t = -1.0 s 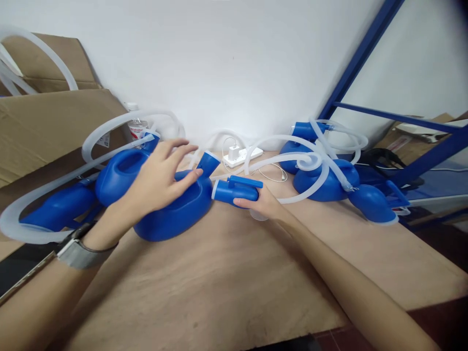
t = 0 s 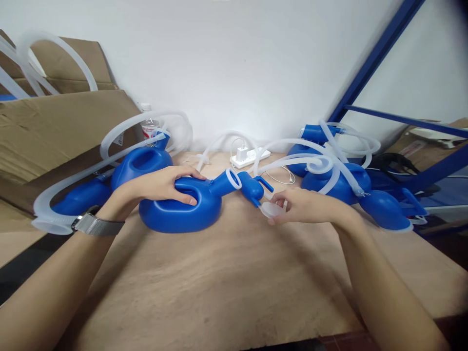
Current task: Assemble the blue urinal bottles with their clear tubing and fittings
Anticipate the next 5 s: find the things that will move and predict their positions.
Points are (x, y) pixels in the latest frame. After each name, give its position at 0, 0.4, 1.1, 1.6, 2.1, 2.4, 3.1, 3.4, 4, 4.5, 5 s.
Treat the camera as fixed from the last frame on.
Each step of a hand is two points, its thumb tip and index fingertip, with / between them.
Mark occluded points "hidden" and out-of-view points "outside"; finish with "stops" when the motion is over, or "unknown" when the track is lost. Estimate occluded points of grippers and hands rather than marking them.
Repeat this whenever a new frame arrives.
small blue urinal cup with handle: (252, 189) (252, 189) (258, 176) (217, 179) (218, 182) (227, 171) (222, 170) (224, 173) (210, 166) (221, 186) (223, 187)
large blue urinal bottle: (182, 204) (182, 204) (182, 207) (192, 218) stops
translucent lid with strap: (261, 189) (256, 168) (254, 154) (239, 146) (234, 151) (243, 140) (242, 143) (239, 144) (190, 138) (192, 171) (191, 172)
left hand: (198, 201)/(204, 181) (198, 200)/(204, 180) (213, 190)/(215, 170) (237, 195)/(236, 159) (222, 191)/(220, 142) (228, 162)/(226, 151) (233, 175)/(231, 149) (231, 177)/(221, 135) (222, 165)/(190, 132) (220, 167)/(222, 158) (219, 170)/(215, 168)

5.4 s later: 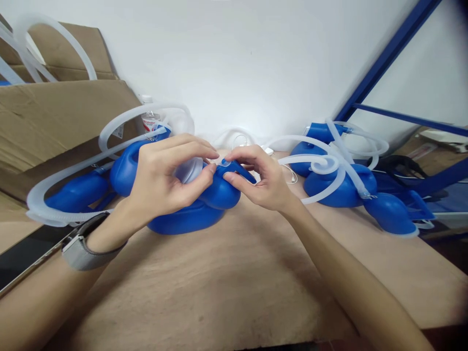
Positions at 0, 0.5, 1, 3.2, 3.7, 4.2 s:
small blue urinal cup with handle: (220, 189) (217, 195) (247, 188) (252, 199) stops
large blue urinal bottle: (186, 216) (186, 216) (186, 216) hidden (166, 210) (180, 206)
translucent lid with strap: (190, 171) (187, 181) (216, 174) (234, 181) hidden hidden
clear corrugated hose with cap: (34, 202) (34, 202) (34, 202) (24, 185) (72, 156) (99, 162)
left hand: (216, 167)/(223, 168) (204, 183)/(214, 191) (212, 175)/(218, 135) unknown
right hand: (226, 177)/(221, 160) (220, 186)/(213, 179) (249, 172)/(239, 159) (225, 112)/(235, 118) (247, 144)/(253, 143) (234, 169)/(238, 156)

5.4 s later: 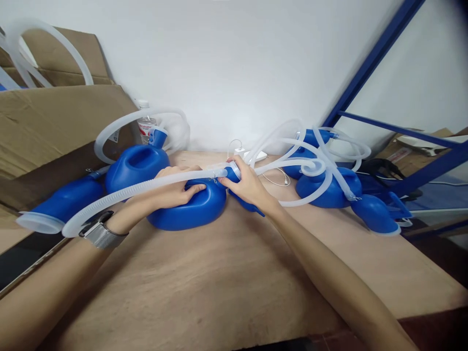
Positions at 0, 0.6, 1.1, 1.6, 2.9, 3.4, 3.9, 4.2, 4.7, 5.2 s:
small blue urinal cup with handle: (249, 204) (249, 204) (249, 204) (249, 204) (249, 204) (242, 195) (252, 196) (261, 189) (249, 167) (248, 156)
translucent lid with strap: hidden hidden hidden hidden hidden hidden hidden (247, 178) (280, 154) (283, 150)
clear corrugated hose with cap: (117, 196) (127, 212) (131, 235) (131, 244) (132, 224) (128, 217) (128, 217) (128, 217) (93, 205) (79, 199)
left hand: (205, 184)/(203, 177) (210, 176)/(209, 171) (209, 188)/(216, 183) (207, 187)/(216, 181) (215, 176)/(212, 179) (214, 175)/(212, 173) unknown
right hand: (220, 178)/(226, 165) (220, 163)/(223, 166) (218, 168)/(225, 167) (218, 170)/(224, 165) (218, 169)/(225, 168) (238, 204)/(238, 164) (257, 210)/(244, 181) (257, 207)/(255, 171) (261, 148)/(251, 151) (266, 136)/(259, 143)

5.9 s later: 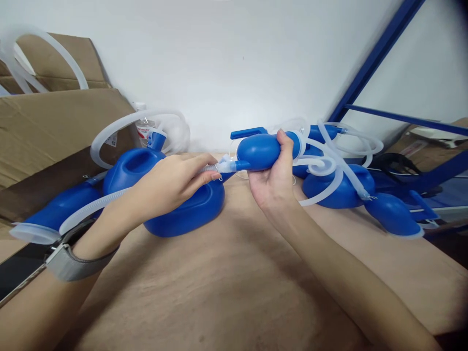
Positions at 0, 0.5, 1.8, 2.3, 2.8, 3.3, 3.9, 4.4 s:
small blue urinal cup with handle: (263, 151) (279, 144) (236, 167) (238, 161) (249, 149) (244, 150) (250, 149) (249, 149)
translucent lid with strap: (301, 143) (335, 131) hidden hidden hidden hidden hidden hidden
clear corrugated hose with cap: (88, 209) (91, 209) (69, 208) (75, 191) (89, 163) (91, 167) (93, 182) (96, 187)
left hand: (219, 172)/(215, 172) (228, 178)/(222, 188) (212, 172)/(199, 188) (208, 160)/(197, 166) (216, 147)/(213, 172) (212, 163)/(207, 178) (218, 167)/(201, 188) (223, 172)/(202, 183)
right hand: (281, 126)/(272, 137) (302, 116)/(278, 124) (242, 177)/(249, 112) (246, 172)/(232, 142) (251, 161)/(243, 125) (250, 161)/(237, 129) (252, 156)/(236, 129) (252, 151)/(234, 133)

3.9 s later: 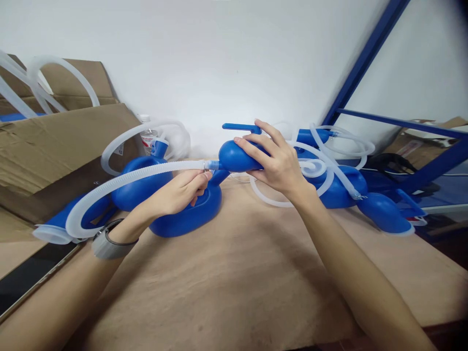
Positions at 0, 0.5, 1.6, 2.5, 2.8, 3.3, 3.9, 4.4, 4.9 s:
small blue urinal cup with handle: (240, 155) (240, 155) (237, 155) (235, 154) (235, 154) (236, 155) (262, 150) (324, 115) (230, 169)
clear corrugated hose with cap: (106, 187) (109, 191) (112, 189) (103, 171) (95, 172) (102, 171) (149, 126) (130, 134) (130, 76)
left hand: (213, 172)/(199, 191) (217, 176)/(199, 186) (214, 170)/(206, 186) (212, 167)/(202, 186) (211, 165)/(199, 185) (218, 164)/(211, 185) (179, 158)/(180, 140) (158, 162)/(152, 166) (157, 134)/(101, 65)
right hand: (245, 161)/(228, 138) (244, 156)/(227, 141) (244, 156)/(226, 144) (240, 160)/(225, 137) (240, 160)/(225, 136) (242, 163)/(228, 136) (259, 165)/(256, 137) (305, 135)/(325, 93) (227, 158)/(226, 149)

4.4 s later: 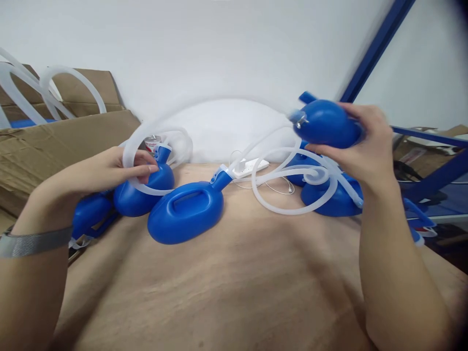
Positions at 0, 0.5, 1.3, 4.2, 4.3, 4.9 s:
small blue urinal cup with handle: (326, 124) (233, 176) (214, 188) (188, 127) (186, 120) (186, 124)
large blue urinal bottle: (186, 211) (186, 211) (187, 221) (180, 175) (180, 169) (166, 177)
translucent lid with strap: hidden (253, 192) (231, 206) (208, 132) (207, 125) (208, 131)
clear corrugated hose with cap: (135, 141) (138, 86) (161, 139) (121, 91) (113, 85) (110, 78)
left hand: (161, 169)/(155, 172) (161, 141)/(112, 77) (197, 207)/(197, 198) (180, 148)/(170, 145) (176, 141)/(167, 138) (171, 144)/(160, 140)
right hand: (307, 144)/(327, 103) (229, 165)/(228, 156) (208, 174)/(206, 168) (222, 218)/(216, 212) (222, 204)/(214, 199) (231, 178)/(230, 173)

